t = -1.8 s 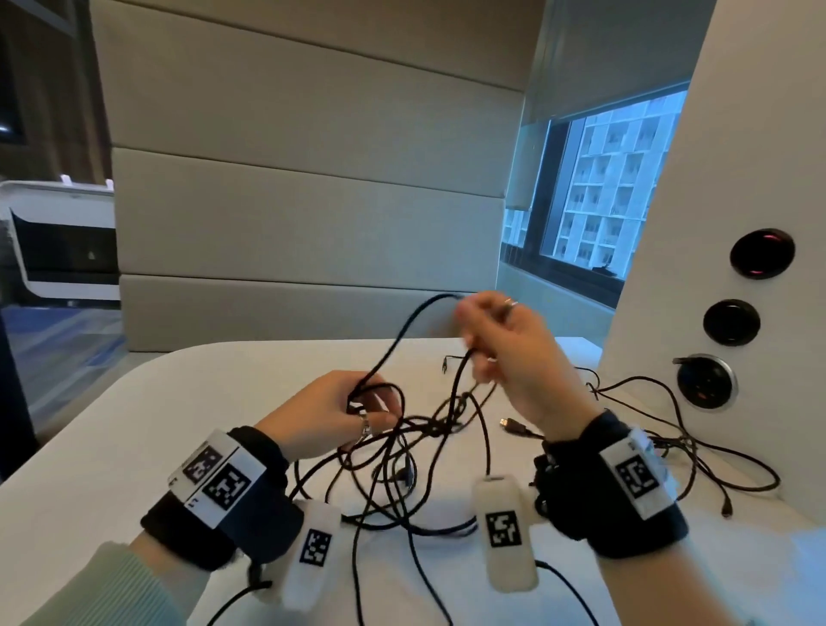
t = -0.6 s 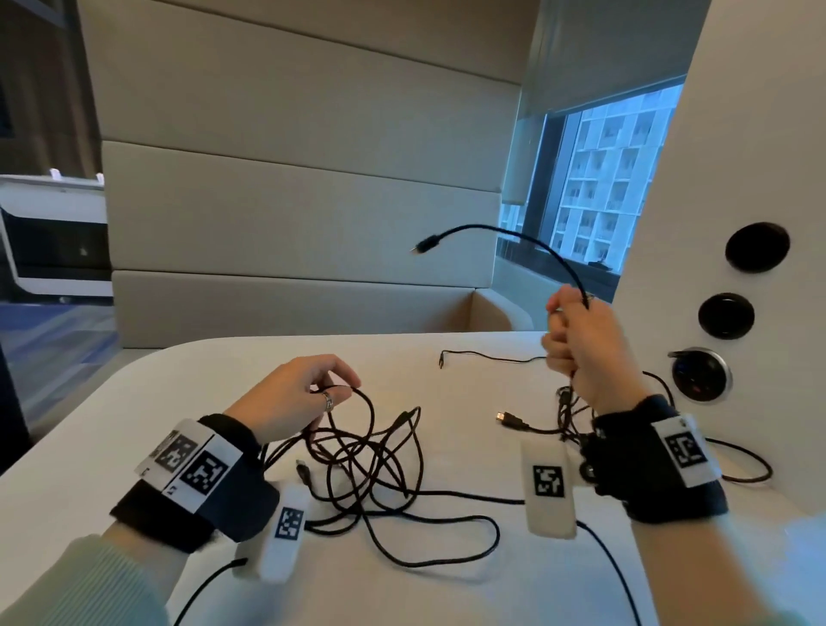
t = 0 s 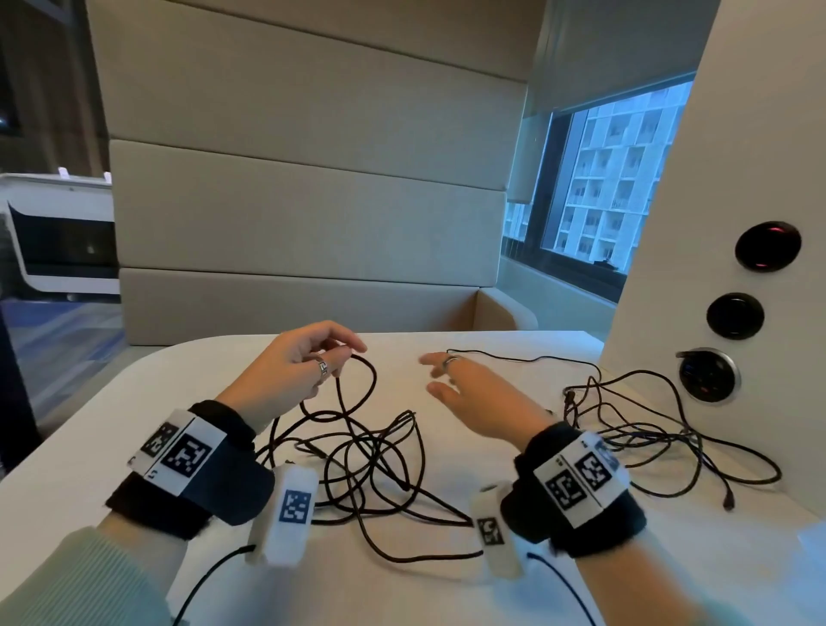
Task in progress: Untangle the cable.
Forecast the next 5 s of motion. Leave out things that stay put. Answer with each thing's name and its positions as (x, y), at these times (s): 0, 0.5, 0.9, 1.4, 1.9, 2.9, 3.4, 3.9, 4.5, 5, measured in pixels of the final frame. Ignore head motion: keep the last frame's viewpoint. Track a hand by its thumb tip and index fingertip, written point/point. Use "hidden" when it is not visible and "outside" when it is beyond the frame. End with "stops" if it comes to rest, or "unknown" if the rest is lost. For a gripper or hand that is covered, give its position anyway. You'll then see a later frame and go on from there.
thin black cable: (361, 458) (372, 472) (382, 490) (393, 467) (342, 450) (358, 471) (363, 460) (387, 452) (368, 460) (343, 471)
thick black cable: (413, 516) (391, 504) (390, 509) (381, 344) (462, 345) (473, 343) (395, 499) (407, 424) (445, 423) (417, 466)
left hand: (346, 346)/(367, 351) (350, 360)/(361, 355) (367, 368)/(376, 363) (419, 400)/(411, 343) (357, 381)/(356, 397) (368, 422)/(368, 430) (378, 366)/(382, 376) (403, 424)/(406, 343) (394, 348)/(400, 363) (350, 338)/(346, 355)
right hand: (422, 383)/(415, 355) (383, 411)/(380, 381) (364, 440)/(355, 444) (438, 300)/(424, 314) (655, 231)/(636, 248) (590, 282)/(571, 306) (399, 369)/(387, 325) (451, 299)/(442, 327) (451, 336)/(445, 343) (431, 356)/(433, 379)

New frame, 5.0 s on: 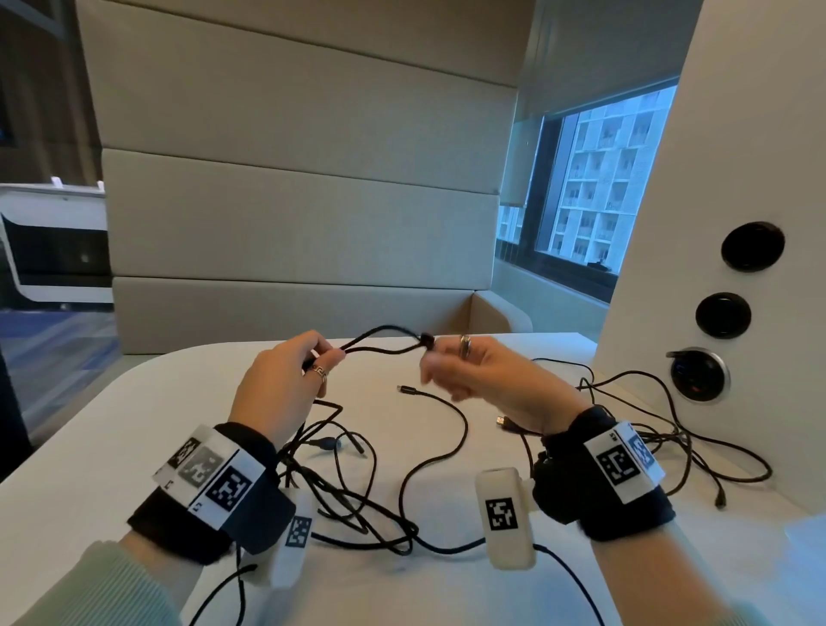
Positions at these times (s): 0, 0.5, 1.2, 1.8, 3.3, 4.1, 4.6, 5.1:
thin black cable: (333, 478) (328, 478) (367, 477) (376, 444) (379, 412) (365, 421) (380, 427) (372, 423)
thick black cable: (407, 471) (457, 377) (454, 458) (483, 456) (469, 418) (462, 451) (463, 452) (474, 390)
left hand: (340, 344)/(336, 361) (338, 403)/(346, 389) (403, 390)/(400, 368) (369, 385)/(382, 403) (318, 325)/(329, 327) (306, 310)/(309, 340) (336, 314)/(368, 313) (239, 273)/(266, 300)
right hand: (419, 360)/(421, 384) (584, 270)/(559, 286) (404, 351)/(429, 387) (569, 272)/(550, 302) (436, 340)/(462, 372) (496, 315)/(481, 337) (395, 358)/(382, 342) (479, 317)/(502, 340)

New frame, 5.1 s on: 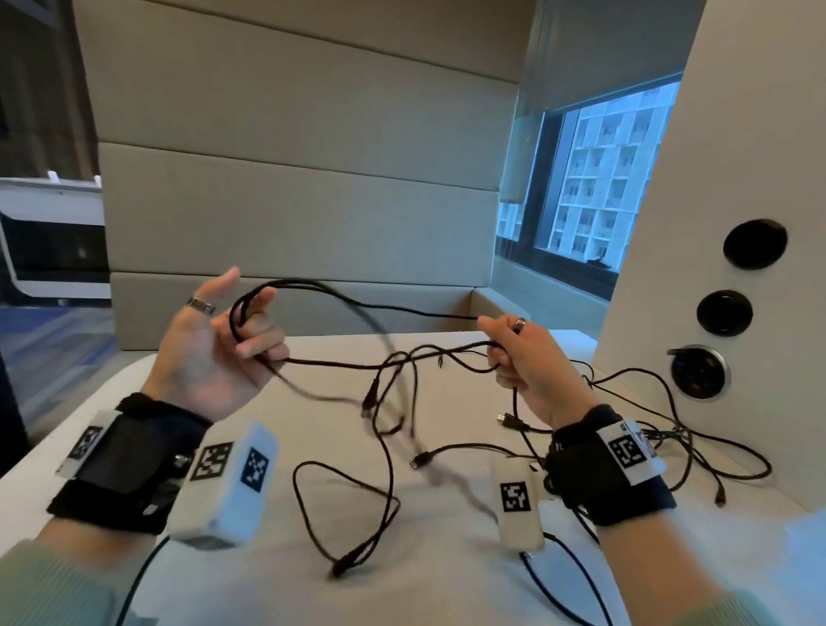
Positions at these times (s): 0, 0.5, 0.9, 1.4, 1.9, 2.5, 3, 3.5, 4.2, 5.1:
thin black cable: (374, 419) (354, 449) (385, 482) (342, 472) (352, 487) (363, 405) (327, 384) (307, 354) (364, 364) (371, 360)
thick black cable: (478, 387) (488, 448) (490, 456) (479, 492) (482, 462) (472, 482) (467, 474) (493, 453) (468, 509) (495, 510)
left hand: (241, 268)/(268, 296) (292, 319)/(287, 329) (425, 393)/(433, 395) (386, 383)/(400, 395) (385, 414)/(394, 404) (369, 358)/(376, 383) (331, 339)/(337, 357) (284, 336)/(298, 351) (348, 338)/(347, 354) (352, 325)/(380, 333)
right hand: (481, 314)/(505, 337) (480, 310)/(453, 329) (475, 278)/(473, 288) (437, 354)/(439, 295) (516, 284)/(516, 317) (450, 360)/(453, 300) (450, 315)/(449, 356) (637, 275)/(626, 298) (385, 417)/(383, 371) (415, 318)/(398, 312)

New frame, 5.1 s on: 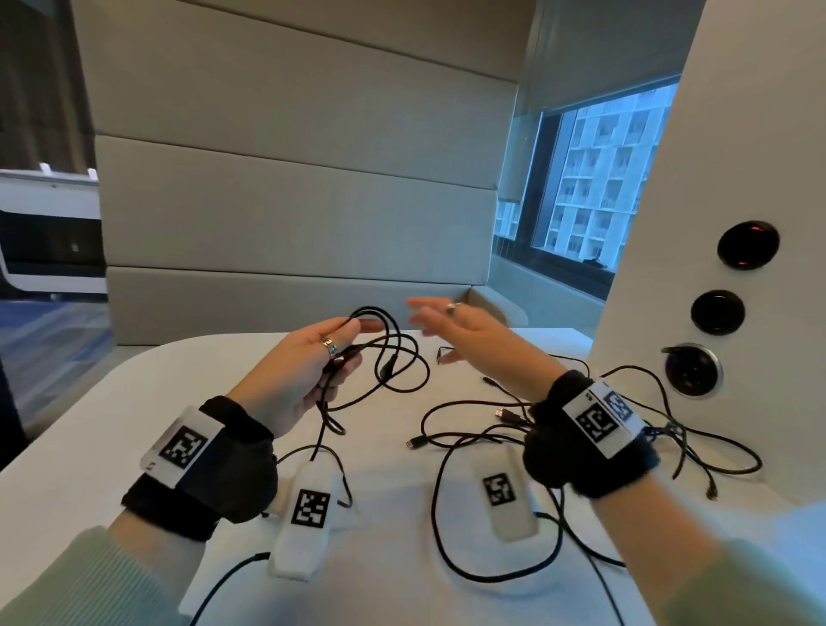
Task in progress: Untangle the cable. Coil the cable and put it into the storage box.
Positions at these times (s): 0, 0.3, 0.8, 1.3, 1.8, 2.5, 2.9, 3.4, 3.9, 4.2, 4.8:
thin black cable: (374, 355) (369, 378) (355, 363) (365, 415) (429, 339) (409, 367) (486, 324) (406, 356) (413, 321) (362, 414) (361, 385)
left hand: (355, 321)/(383, 328) (357, 325)/(365, 329) (292, 366)/(304, 382) (332, 342)/(341, 350) (307, 317)/(296, 346) (386, 331)/(385, 350) (319, 345)/(308, 368) (407, 345)/(402, 371) (351, 335)/(377, 341) (343, 345)/(348, 362) (366, 334)/(382, 320)
right hand: (418, 313)/(401, 308) (404, 300)/(391, 331) (667, 290)/(644, 289) (375, 404)/(378, 426) (617, 322)/(599, 319) (421, 337)/(431, 372) (638, 311)/(639, 329) (399, 357)/(400, 381) (453, 360)/(436, 371) (380, 430)/(372, 451) (375, 428)/(363, 443)

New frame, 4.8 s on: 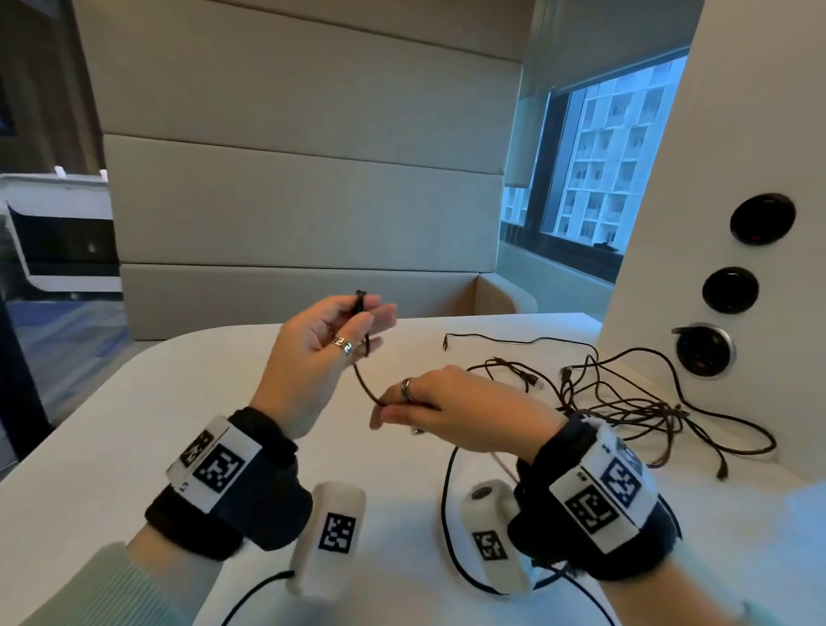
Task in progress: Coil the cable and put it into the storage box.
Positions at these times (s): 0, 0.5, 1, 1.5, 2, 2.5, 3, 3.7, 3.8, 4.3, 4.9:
thin black cable: (361, 368) (410, 337) (412, 332) (352, 299) (394, 354) (393, 349) (356, 299) (402, 346) (392, 320) (390, 364) (356, 309)
left hand: (365, 317)/(381, 302) (418, 330)/(435, 330) (402, 331)/(401, 366) (373, 301)/(388, 275) (399, 326)/(408, 361) (390, 331)/(390, 369) (364, 294)/(383, 273) (423, 351)/(419, 352) (385, 308)/(416, 298) (395, 344)/(386, 386) (370, 317)/(380, 326)
right hand: (376, 410)/(366, 424) (432, 324)/(431, 349) (440, 306)/(426, 313) (347, 428)/(364, 431) (427, 319)/(419, 327) (405, 330)/(415, 357) (358, 407)/(333, 408) (418, 327)/(418, 322) (384, 367)/(388, 363) (434, 317)/(433, 344) (383, 381)/(378, 400)

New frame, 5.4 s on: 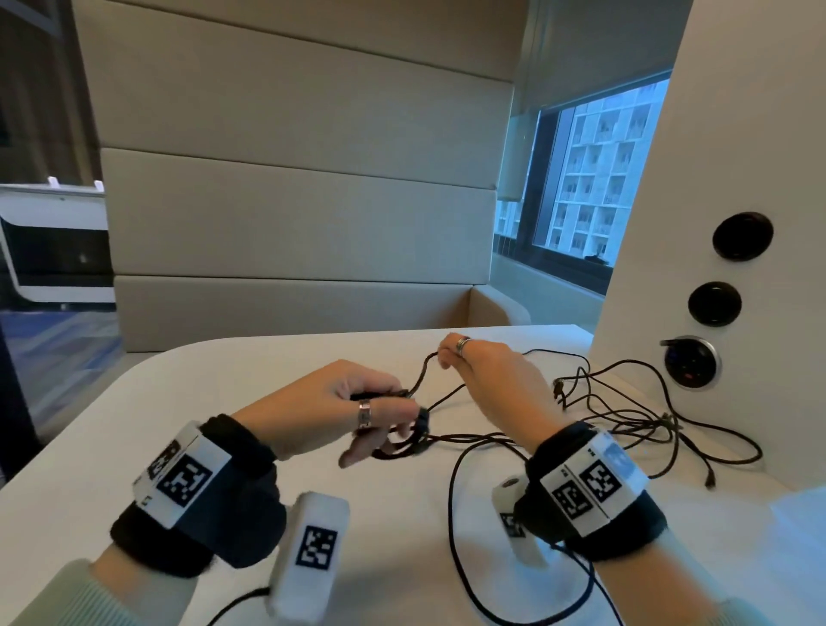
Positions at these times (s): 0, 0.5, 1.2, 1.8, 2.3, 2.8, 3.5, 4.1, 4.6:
thin black cable: (403, 426) (358, 345) (398, 381) (376, 375) (391, 391) (394, 373) (384, 368) (398, 374) (377, 363)
left hand: (420, 403)/(404, 434) (367, 339)/(372, 361) (407, 377)/(428, 362) (372, 339)/(382, 336) (386, 344)/(404, 355) (385, 334)/(391, 331) (372, 332)/(373, 334) (400, 350)/(418, 335) (366, 330)/(386, 332)
right hand: (447, 347)/(446, 362) (380, 371)/(398, 376) (397, 348)/(418, 353) (406, 350)/(408, 354) (436, 324)/(445, 322) (403, 347)/(381, 349) (371, 380)/(396, 326) (398, 341)/(430, 343) (408, 336)/(435, 352)

